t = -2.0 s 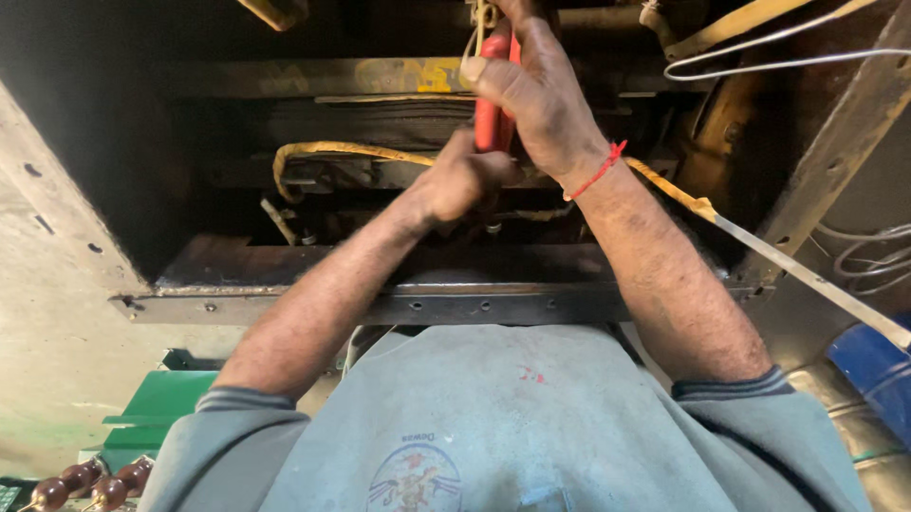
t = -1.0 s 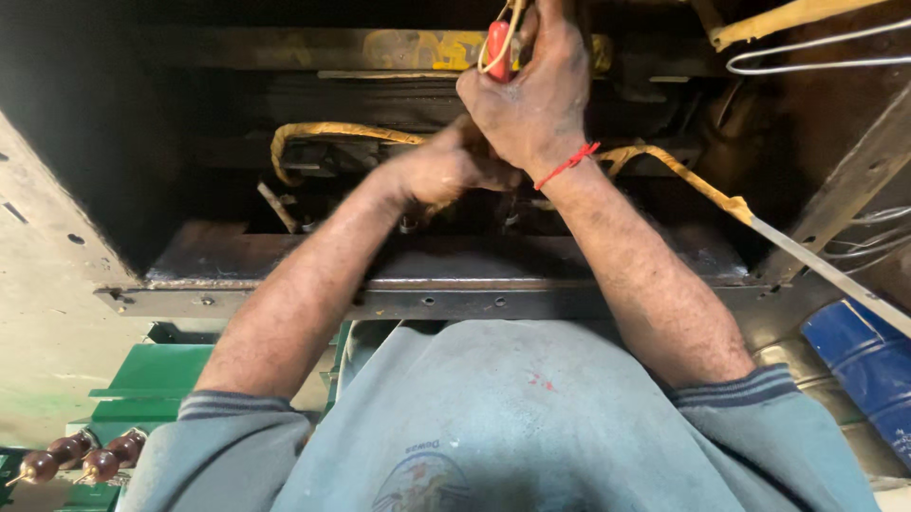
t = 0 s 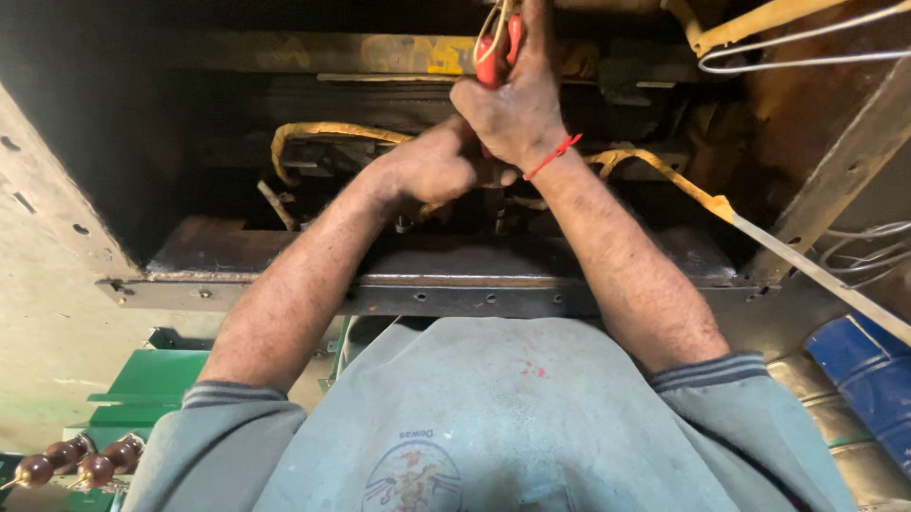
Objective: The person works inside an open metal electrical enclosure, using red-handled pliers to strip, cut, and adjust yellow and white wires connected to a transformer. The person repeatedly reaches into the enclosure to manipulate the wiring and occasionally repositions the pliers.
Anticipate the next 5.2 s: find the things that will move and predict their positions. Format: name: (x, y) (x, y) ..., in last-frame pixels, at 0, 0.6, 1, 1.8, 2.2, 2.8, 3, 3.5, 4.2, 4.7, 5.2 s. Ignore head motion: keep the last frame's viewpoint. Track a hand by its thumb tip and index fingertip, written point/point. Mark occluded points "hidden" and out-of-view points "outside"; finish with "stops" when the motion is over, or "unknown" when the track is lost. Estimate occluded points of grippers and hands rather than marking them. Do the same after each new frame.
red-handled pliers: (495, 74) (484, 134) (475, 136) (481, 143) (495, 116) (522, 143) (579, 210) (610, 232) (561, 259) (561, 262) (546, 266)
left hand: (501, 178)/(515, 147) (477, 164)/(500, 140) (464, 147)/(466, 152) (470, 143)/(477, 146) (501, 78)/(522, 51) (476, 157)/(489, 133) (475, 198)/(487, 155) (474, 196)/(486, 185) (497, 191)/(500, 180) (535, 184)/(518, 170) (601, 222)/(569, 216)
right hand: (470, 82)/outside (482, 91)/(511, 3) (521, 34)/(497, 19) (488, 97)/(508, 2) (466, 98)/(479, 35) (560, 167)/(573, 26) (617, 273)/(718, 138) (637, 305)/(766, 216) (548, 330)/(673, 307) (542, 316)/(625, 280) (544, 325)/(607, 260)

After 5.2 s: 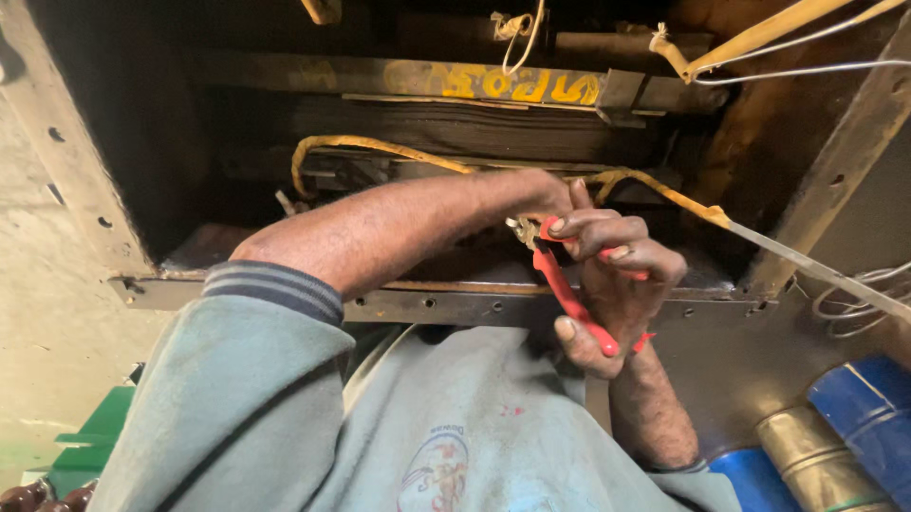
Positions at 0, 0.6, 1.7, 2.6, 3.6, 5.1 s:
red-handled pliers: (559, 263) (563, 279) (626, 291) (623, 247) (634, 205) (576, 183)
left hand: (607, 240)/(577, 234) (613, 236)/(592, 227) (622, 217)/(603, 230) (560, 246)/(543, 230) (574, 209)/(565, 209) (488, 224)/(494, 215)
right hand: (556, 322)/(618, 256) (552, 314)/(622, 263) (668, 338)/(852, 317) (640, 269)/(663, 198) (670, 163)/(697, 141) (574, 175)/(578, 68)

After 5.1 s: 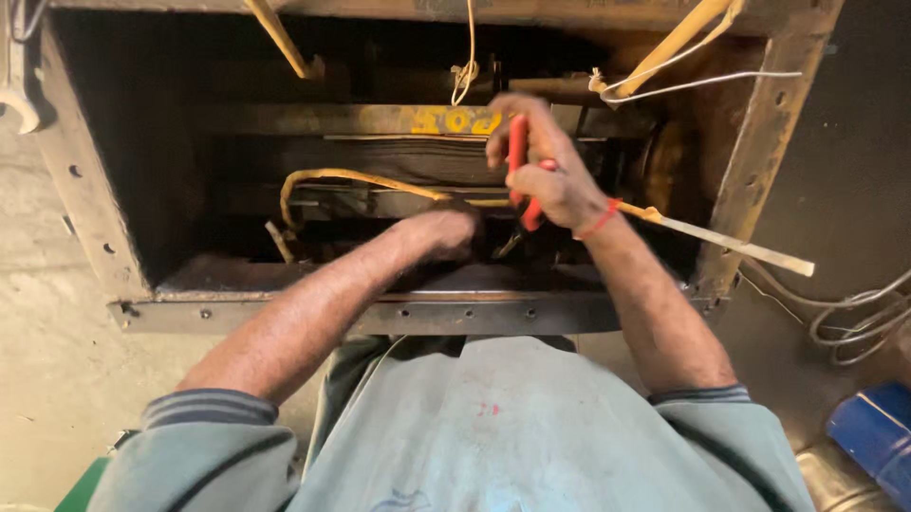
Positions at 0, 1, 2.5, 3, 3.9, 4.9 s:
red-handled pliers: (524, 188) (709, 337) (626, 457) (652, 419) (727, 272) (703, 230)
long yellow-wrapped wire with bare metal end: (649, 213) (649, 213) (649, 213) (649, 213) (641, 290) (508, 226)
left hand: (464, 249)/(469, 242) (490, 226)/(481, 225) (448, 193)/(440, 175) (476, 204)/(440, 196) (707, 344)/(723, 322) (418, 261)/(416, 243)
right hand: (520, 181)/(512, 98) (797, 423)/outside outside outside/(797, 484) (865, 267)/(795, 221) (754, 280)/(740, 219)

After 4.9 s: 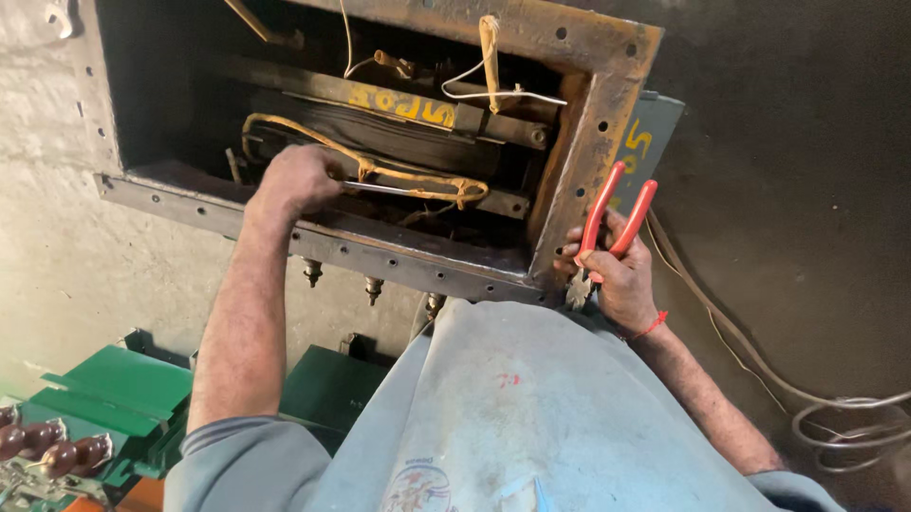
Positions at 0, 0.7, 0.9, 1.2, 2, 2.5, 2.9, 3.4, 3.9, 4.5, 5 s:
red-handled pliers: (601, 239) (637, 55) (625, 48) (594, 37) stops
long yellow-wrapped wire with bare metal end: (434, 193) (472, 226) (464, 230) (451, 233) (454, 225) (454, 220) (513, 211) (512, 219) (450, 197) (480, 230) (499, 202)
left hand: (342, 187)/(348, 178) (462, 278)/(453, 264) (431, 295)/(431, 277) (413, 276)/(402, 283) (384, 232)/(393, 227) (469, 190)/(466, 174) (484, 192)/(484, 178) (485, 199)/(486, 184) (499, 175)/(502, 169) (490, 186)/(490, 175) (498, 188)/(499, 176)
right hand: (588, 256)/(590, 207) (611, 81)/(672, 6) (591, 76)/outside (568, 106)/(600, 47) (457, 247)/(442, 233) (420, 254)/(425, 238) (497, 253)/(486, 242) (500, 262)/(484, 242) (418, 210)/(413, 208) (448, 241)/(439, 220) (465, 237)/(451, 227)

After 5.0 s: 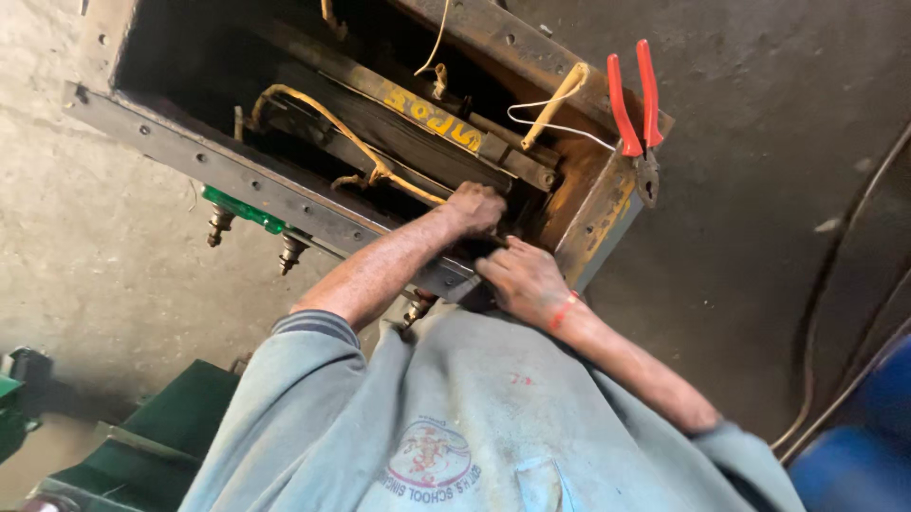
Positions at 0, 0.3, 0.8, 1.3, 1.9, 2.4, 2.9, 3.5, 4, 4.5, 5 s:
long yellow-wrapped wire with bare metal end: (495, 245) (464, 249) (503, 265) (480, 257) (466, 247) (464, 240) (459, 236) (460, 236) (470, 229) (463, 223) (463, 245)
left hand: (489, 229)/(490, 217) (487, 224)/(484, 217) (452, 277)/(460, 240) (431, 237)/(430, 230) (439, 231)/(434, 218) (459, 209)/(455, 200) (459, 198)/(455, 196) (444, 216)/(432, 202) (478, 276)/(472, 278) (459, 231)/(452, 217) (449, 235)/(444, 224)
right hand: (491, 279)/(481, 267) (468, 253)/(471, 246) (514, 284)/(512, 256) (483, 275)/(499, 236) (472, 263)/(489, 244) (494, 226)/(498, 234) (492, 241)/(497, 234) (468, 249)/(482, 235) (482, 258)/(482, 234) (472, 250)/(476, 234) (473, 252)/(469, 218)

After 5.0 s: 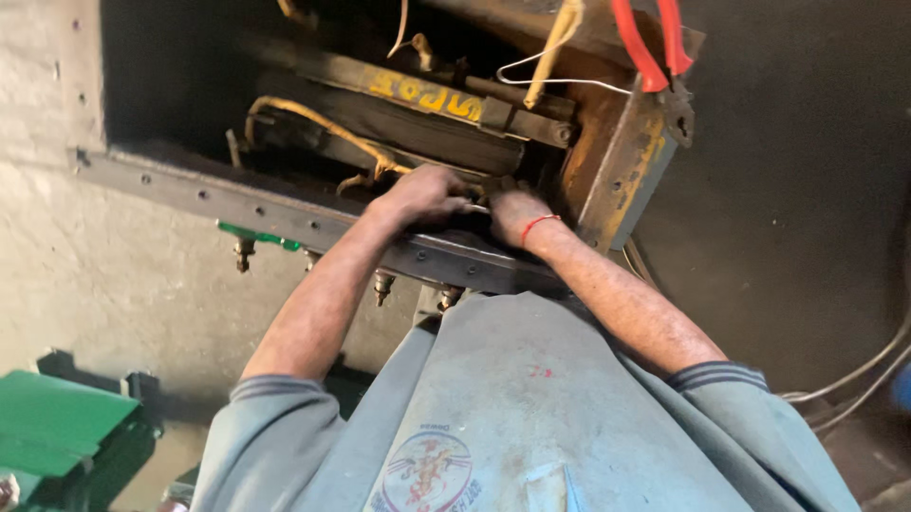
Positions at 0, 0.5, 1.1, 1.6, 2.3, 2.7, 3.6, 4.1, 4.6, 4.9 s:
red-handled pliers: (662, 54) (662, 54) (662, 54) (695, 91) (615, 388) (634, 461) (533, 292) (503, 253) (499, 246) (494, 238)
long yellow-wrapped wire with bare metal end: (487, 209) (509, 213) (512, 202) (504, 197) (518, 189) (517, 181) (544, 191) (559, 181) (559, 181) (560, 191)
left hand: (469, 202)/(462, 191) (439, 195)/(438, 186) (440, 181)/(434, 176) (437, 183)/(432, 171) (448, 177)/(444, 168) (445, 165)/(442, 158) (501, 168)/(487, 160) (509, 170)/(494, 163) (512, 177)/(496, 168) (512, 180)/(495, 174)
right hand: (500, 214)/(489, 180) (531, 224)/(522, 169) (644, 127)/(714, 72) (710, 154)/(727, 131) (639, 382)/(634, 311) (669, 467)/(625, 385) (511, 332)/(525, 301) (494, 311)/(494, 273) (484, 307)/(490, 266) (473, 283)/(474, 250)

